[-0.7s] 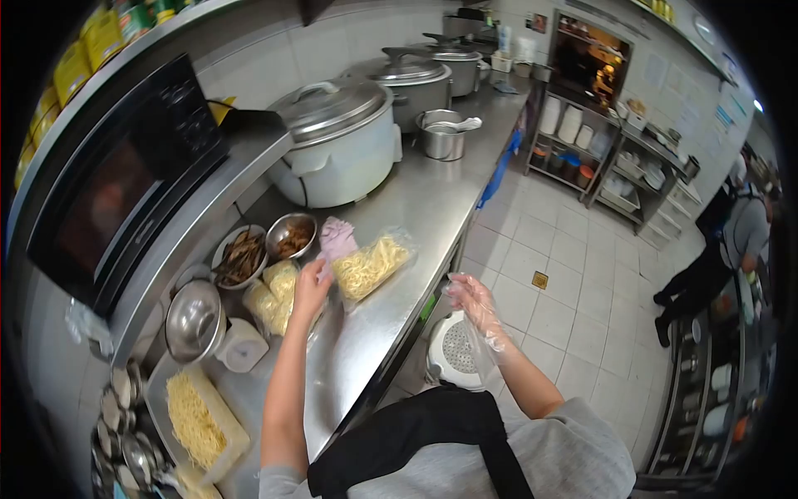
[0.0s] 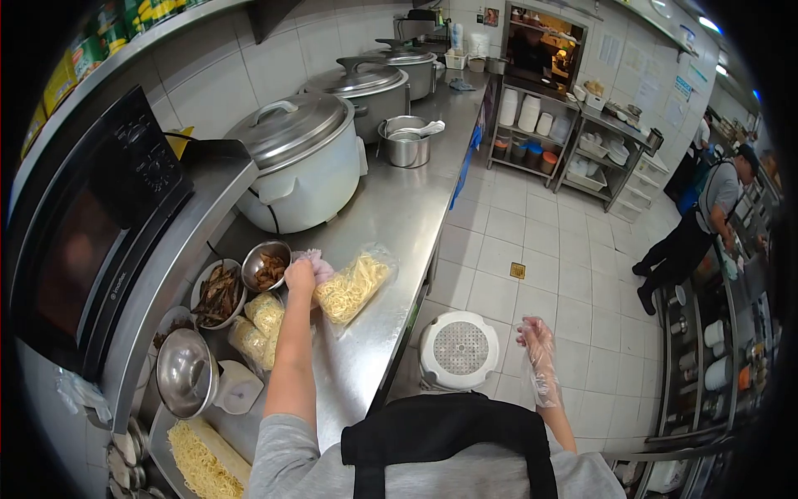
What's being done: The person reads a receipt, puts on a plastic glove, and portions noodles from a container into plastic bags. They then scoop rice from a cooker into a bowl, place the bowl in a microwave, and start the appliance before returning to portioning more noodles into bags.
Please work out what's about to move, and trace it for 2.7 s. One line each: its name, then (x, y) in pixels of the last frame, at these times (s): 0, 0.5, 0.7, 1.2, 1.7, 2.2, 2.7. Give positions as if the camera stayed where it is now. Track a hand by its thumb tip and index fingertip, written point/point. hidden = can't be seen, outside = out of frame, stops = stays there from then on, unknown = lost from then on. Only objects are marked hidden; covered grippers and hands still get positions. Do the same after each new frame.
clear plastic bag of noodles: (352, 287) (352, 287) (352, 287) (328, 304) (317, 417) (293, 438) (299, 443)
left hand: (311, 263)/(309, 265) (346, 425)/(341, 406) outside/(291, 491) (276, 456)/(264, 434) (288, 423)/(281, 413) (260, 466)/(253, 464) (271, 488)/(258, 476)
right hand: (527, 319)/(524, 318) (407, 277)/(405, 262) (347, 256)/(350, 247) (314, 281)/(314, 272) (300, 405)/(293, 395) (281, 406)/(274, 401) (278, 413)/(280, 411)

